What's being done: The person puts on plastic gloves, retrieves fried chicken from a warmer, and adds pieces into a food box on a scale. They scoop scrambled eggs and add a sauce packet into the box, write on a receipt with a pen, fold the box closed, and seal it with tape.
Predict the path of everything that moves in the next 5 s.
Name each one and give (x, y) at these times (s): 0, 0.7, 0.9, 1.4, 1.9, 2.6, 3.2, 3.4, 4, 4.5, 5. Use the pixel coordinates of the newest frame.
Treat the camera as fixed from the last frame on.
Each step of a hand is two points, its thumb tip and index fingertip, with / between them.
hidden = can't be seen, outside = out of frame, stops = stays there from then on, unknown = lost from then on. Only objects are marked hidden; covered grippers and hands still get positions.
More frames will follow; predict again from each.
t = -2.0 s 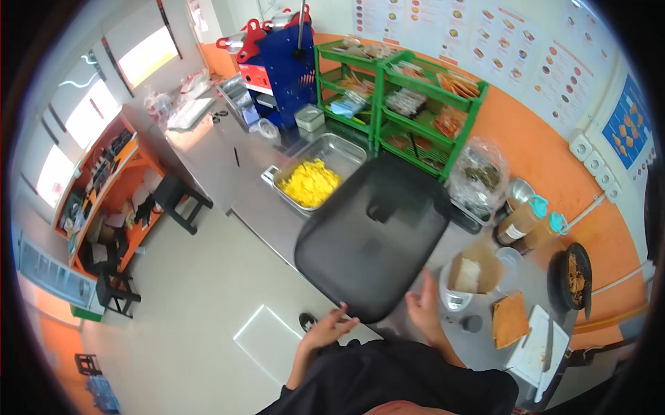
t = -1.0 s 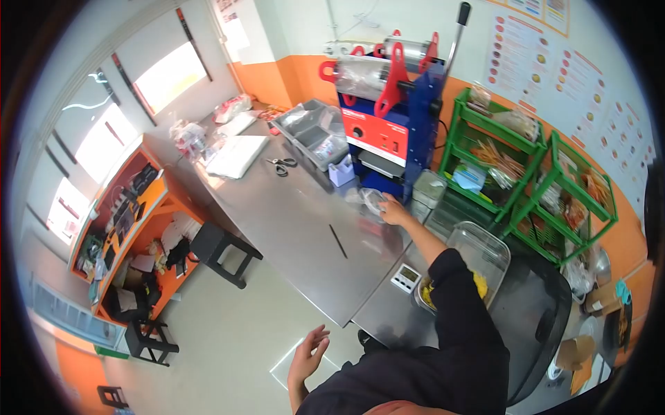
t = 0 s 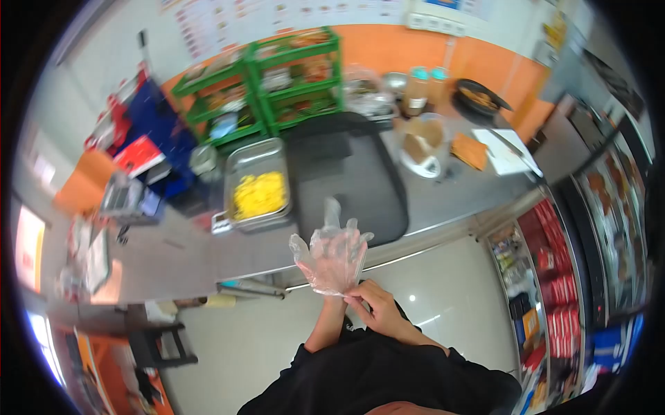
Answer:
left hand: (291, 263)/(323, 224) (533, 202)/(551, 202) (565, 240)/(581, 256) (579, 187)/(591, 198) (597, 201)/(601, 208) (625, 268)/(623, 272) unknown
right hand: (349, 300)/(348, 293) (509, 275)/(501, 279) (539, 272)/(529, 266) (586, 288)/(587, 290) (627, 306)/(630, 308) unknown

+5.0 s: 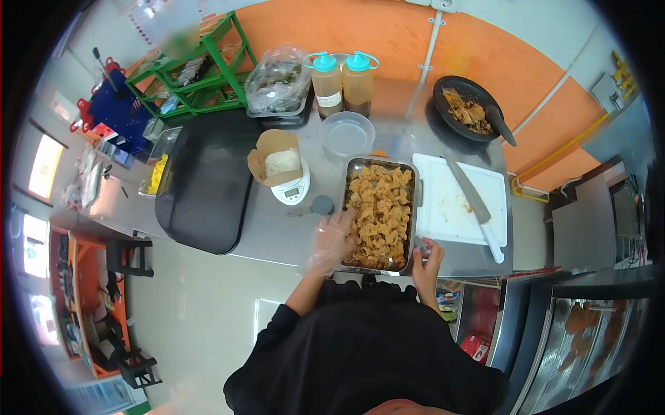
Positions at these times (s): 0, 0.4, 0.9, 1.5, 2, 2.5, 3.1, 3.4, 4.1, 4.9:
fried chicken piece: hidden hidden hidden hidden hidden (375, 226) (278, 156) (292, 162) stops
left hand: (352, 236)/(351, 213) (351, 222)/(353, 200) (388, 248)/(397, 225) (369, 250)/(379, 241) (387, 233)/(387, 234) (376, 238)/(375, 232) (281, 152)/(274, 149) (292, 139)/(285, 140) (357, 255)/(361, 245) (355, 230)/(358, 229)
right hand: (415, 249)/(423, 239) (413, 251)/(417, 242) (415, 254)/(419, 246) (421, 256)/(425, 247) (421, 258)/(425, 249) (424, 264)/(428, 254) (418, 257)/(423, 248) stops

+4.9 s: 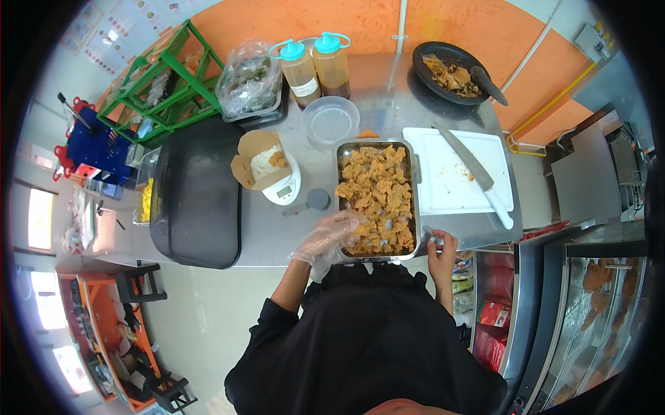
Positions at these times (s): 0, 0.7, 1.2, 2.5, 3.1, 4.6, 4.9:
left hand: (356, 225)/(359, 223) (340, 212)/(346, 199) (260, 145)/(260, 140) (369, 244)/(376, 232) (276, 155)/(271, 152) (247, 150)/(242, 151) (257, 147)/(254, 141)

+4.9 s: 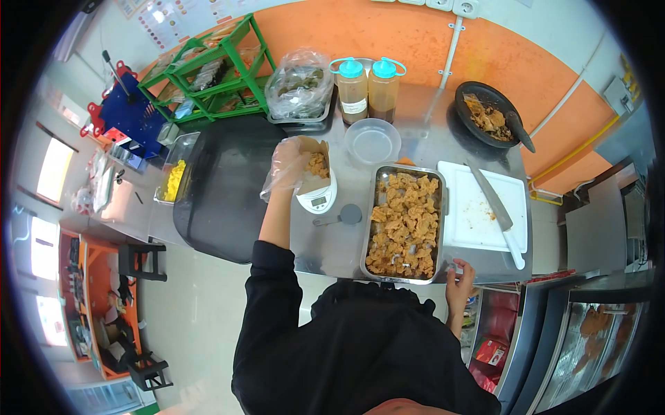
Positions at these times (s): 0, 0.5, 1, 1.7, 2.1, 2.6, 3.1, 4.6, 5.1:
fried chicken piece: hidden hidden (392, 186) (286, 157) (320, 160) stops
left hand: (307, 154)/(305, 147) (343, 173)/(344, 169) (387, 196)/(390, 187) (274, 155)/(271, 140) (295, 146)/(295, 134) (249, 158)/(248, 151) (305, 149)/(302, 151) (253, 172)/(266, 182) (255, 171)/(268, 179)
right hand: (450, 269)/(455, 260) (452, 269)/(456, 260) (456, 275)/(459, 266) (447, 262)/(452, 252) (446, 266)/(451, 255) (452, 254)/(458, 244) (450, 235)/(455, 225) (442, 222)/(442, 220) (443, 221)/(444, 219)

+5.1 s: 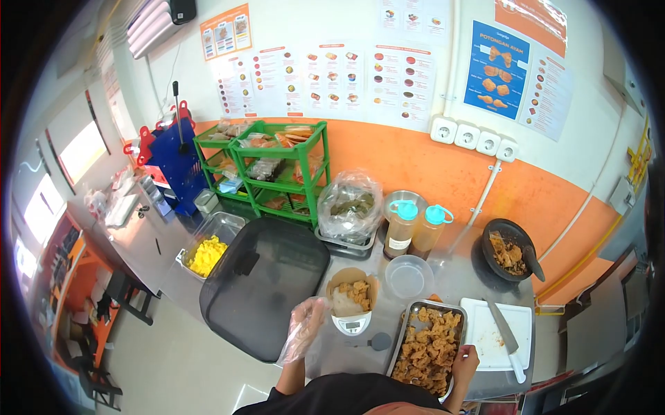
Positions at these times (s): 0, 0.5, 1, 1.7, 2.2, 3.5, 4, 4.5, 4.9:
left hand: (321, 300)/(326, 307) (320, 302)/(325, 310) (319, 304)/(325, 310) (313, 307)/(321, 314) (310, 310)/(317, 316) (148, 295)/(151, 293) (181, 255)/(187, 258) stops
right hand: (461, 350)/(462, 349) (460, 348)/(460, 347) (437, 345)/(434, 339) outside outside (230, 281)/(226, 274) (231, 266)/(236, 252) stops

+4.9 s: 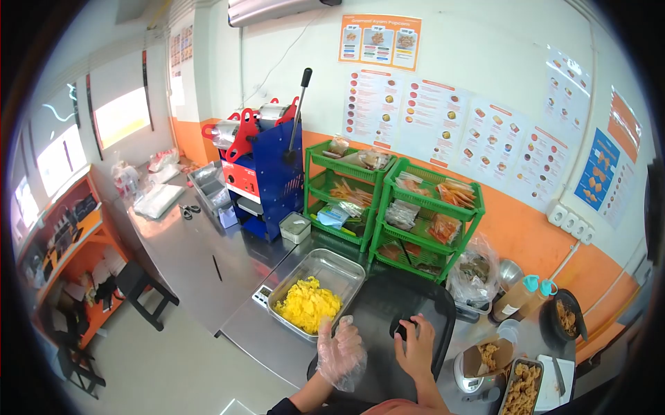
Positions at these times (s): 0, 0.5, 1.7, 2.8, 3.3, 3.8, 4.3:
metal tray of fried chicken: (522, 387) (522, 387) (522, 387) (522, 387) (510, 400) stops
left hand: (325, 319)/(342, 323) (365, 359)/(395, 351) (488, 362)/(487, 349) (517, 357)/(514, 360) (505, 413)/(495, 412) outside/(525, 411) (522, 409)/(521, 404)
right hand: (397, 336)/(403, 323) (446, 411)/(444, 404) (529, 384)/(527, 381) (544, 403)/(543, 402) outside stops

